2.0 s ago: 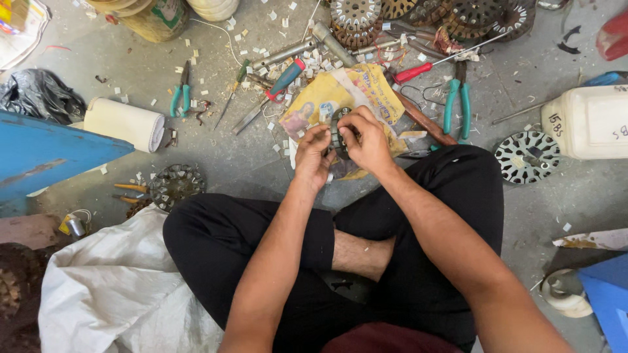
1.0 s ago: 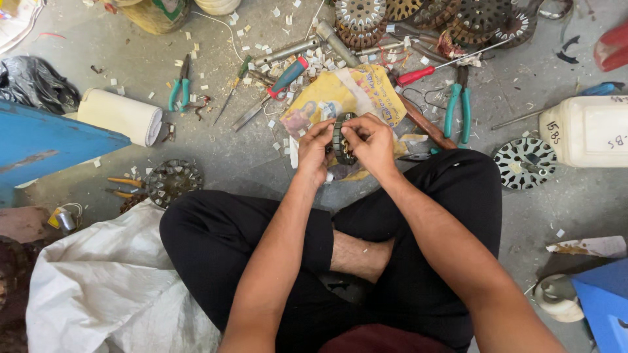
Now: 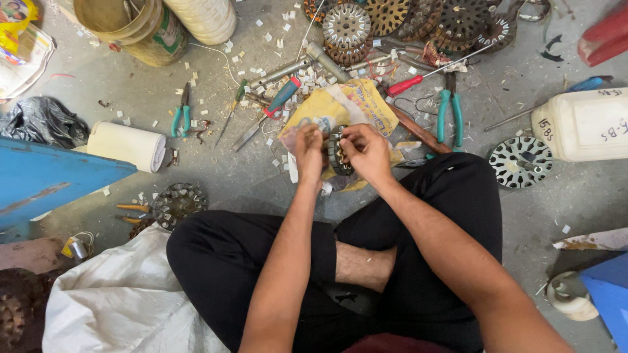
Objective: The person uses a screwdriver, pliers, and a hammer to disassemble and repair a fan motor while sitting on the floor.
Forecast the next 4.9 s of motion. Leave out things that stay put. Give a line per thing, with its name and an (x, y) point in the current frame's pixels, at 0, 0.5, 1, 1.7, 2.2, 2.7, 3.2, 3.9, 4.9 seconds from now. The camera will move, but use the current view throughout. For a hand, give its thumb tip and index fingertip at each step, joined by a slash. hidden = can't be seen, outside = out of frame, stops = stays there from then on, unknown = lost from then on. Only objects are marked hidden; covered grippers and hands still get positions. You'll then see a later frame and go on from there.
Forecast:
left hand: (317, 135)/(316, 131) (326, 138)/(327, 135) (317, 128)/(327, 136) (329, 148)/(331, 138) (331, 149)/(331, 139) (328, 145)/(327, 136) (315, 136)/(321, 134) (338, 140)/(333, 135) (330, 140)/(333, 138)
right hand: (343, 142)/(344, 133) (350, 145)/(341, 137) (353, 136)/(360, 127) (344, 141)/(342, 133) (341, 141)/(343, 137) (345, 146)/(338, 139) (343, 146)/(338, 136) (367, 127)/(374, 100) (397, 104)/(394, 110)

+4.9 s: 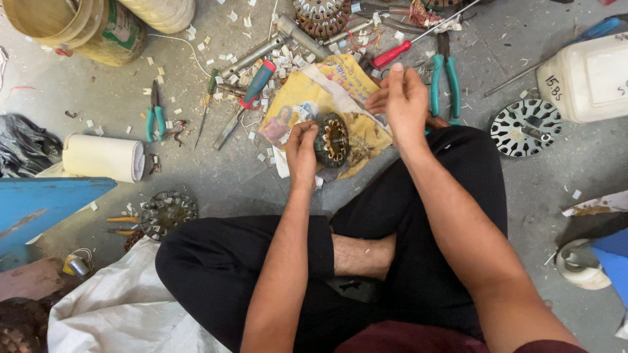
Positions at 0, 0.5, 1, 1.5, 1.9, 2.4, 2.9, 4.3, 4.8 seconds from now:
small fan motor stator with copper windings: (332, 140) (329, 137) (319, 128) (331, 134) (337, 128) (309, 126) (307, 137) (310, 153) (317, 149)
chisel-like screwdriver with teal and red handle: (246, 103) (246, 103) (246, 103) (246, 103) (246, 103) (246, 103) (246, 103) (280, 84) (300, 96)
yellow printed cloth: (327, 113) (327, 113) (339, 113) (334, 117) (331, 129) stops
left hand: (312, 128)/(316, 125) (319, 122)/(312, 127) (306, 124)/(303, 111) (317, 112)/(317, 114) (328, 114)/(320, 116) (290, 112)/(293, 120) (275, 110)/(267, 108) (267, 102)/(296, 82) (310, 112)/(311, 92)
right hand: (381, 80)/(378, 88) (329, 158)/(336, 127) (363, 107)/(366, 97) (350, 132)/(352, 111) (348, 133)/(355, 113) (326, 130)/(327, 104) (327, 137)/(326, 106) (320, 136)/(315, 129) (317, 131)/(317, 120)

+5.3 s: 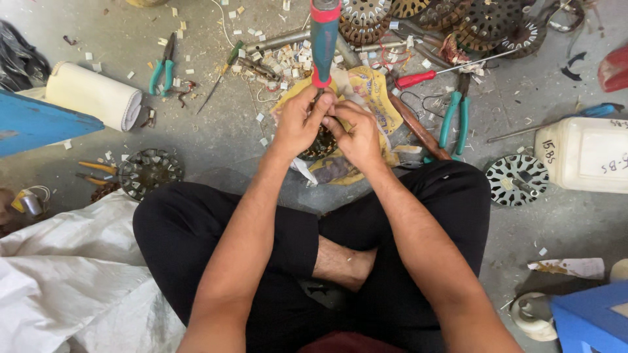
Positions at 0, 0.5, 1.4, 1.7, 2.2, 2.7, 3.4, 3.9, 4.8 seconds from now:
chisel-like screwdriver with teal and red handle: (321, 80) (304, 73) (322, 72) (320, 62) (334, 72) (333, 71) (337, 74) (342, 75) (342, 84)
hammer with wooden handle: (414, 125) (414, 125) (419, 104) (484, 48) outside outside outside (526, 3) (554, 17)
left hand: (330, 96)/(332, 98) (321, 90)/(326, 99) (332, 93)/(333, 104) (329, 87)/(333, 99) (334, 93)/(338, 100) (337, 96)/(343, 100) (339, 98)/(345, 105) (339, 102)/(345, 111) (345, 107)/(347, 110)
right hand: (326, 120)/(328, 110) (366, 106)/(371, 91) (418, 119)/(432, 106) (470, 66)/(455, 84) outside outside outside outside/(476, 16) outside/(503, 30)

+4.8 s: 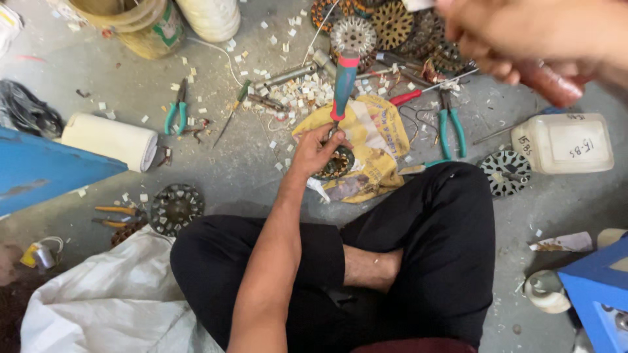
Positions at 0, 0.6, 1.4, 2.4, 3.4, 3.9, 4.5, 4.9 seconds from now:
small fan motor stator with copper windings: (335, 161) (335, 161) (342, 168) (351, 167) stops
chisel-like screwdriver with teal and red handle: (338, 114) (341, 119) (445, 96) (393, 107) (374, 114) (375, 112) stops
hammer with wooden handle: (500, 44) (451, 53) (496, 91) (425, 94) (407, 95) (597, 68) (538, 24) outside
left hand: (345, 131)/(345, 135) (346, 135)/(347, 142) (346, 152)/(346, 146) (349, 146)/(348, 154) (369, 146)/(363, 150) (375, 138)/(372, 144) stops
right hand: (454, 26)/(466, 57) (410, 66)/(431, 62) (451, 86)/(469, 73) (389, 105)/(402, 95) (375, 107)/(388, 98) (575, 11)/(562, 49) (517, 48)/(537, 67) (564, 16)/(574, 43)

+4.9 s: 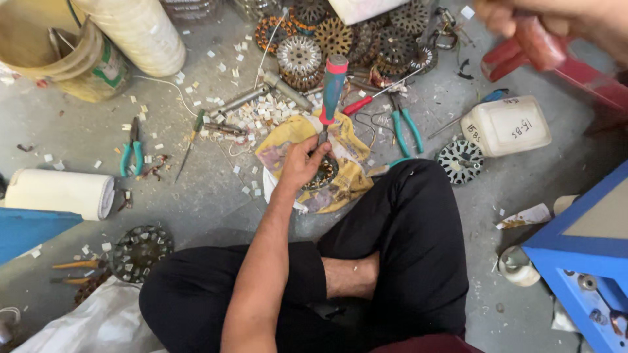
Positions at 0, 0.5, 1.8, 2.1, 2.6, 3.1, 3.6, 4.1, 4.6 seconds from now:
chisel-like screwdriver with teal and red handle: (327, 118) (333, 118) (329, 131) (345, 127) (324, 129) (340, 129) (373, 106) (375, 112) (347, 130)
hammer with wooden handle: (525, 24) (441, 48) (491, 59) (400, 114) (348, 98) (361, 96) (415, 92) (410, 103) (384, 103)
left hand: (332, 145)/(331, 149) (333, 147)/(332, 152) (332, 158)/(328, 154) (341, 157)/(335, 154) (327, 175)/(326, 161) (318, 162)/(321, 153) (321, 160)/(320, 158) (304, 159)/(305, 160) (314, 157)/(317, 157)
right hand: (457, 22)/(472, 42) (453, 30)/(459, 64) (472, 18)/(476, 47) (373, 109)/(377, 116) (321, 120)/(336, 110) (333, 131)/(352, 110) (381, 100)/(402, 83) (383, 101)/(404, 82) (350, 116)/(371, 95)

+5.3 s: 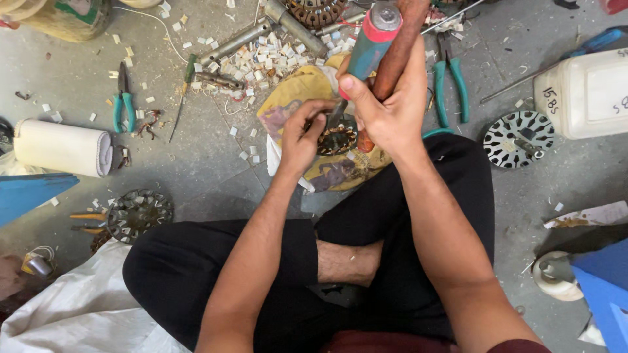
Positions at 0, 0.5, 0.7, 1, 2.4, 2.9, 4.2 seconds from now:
small fan motor stator with copper windings: (335, 135) (341, 136) (346, 143) stops
chisel-like screwdriver with teal and red handle: (349, 86) (346, 81) (342, 86) (350, 74) (364, 56) (370, 62) (359, 77)
hammer with wooden handle: (397, 51) (380, 51) (374, 43) outside hidden outside outside
left hand: (323, 115)/(330, 107) (348, 115)/(353, 112) (350, 115)/(358, 116) (352, 107)/(363, 102) (367, 103)/(373, 98) (373, 109)/(380, 100) (363, 116)/(370, 112)
right hand: (344, 78)/(383, 38) (332, 76)/(367, 33) (341, 71)/(370, 48) outside outside outside outside/(497, 22)

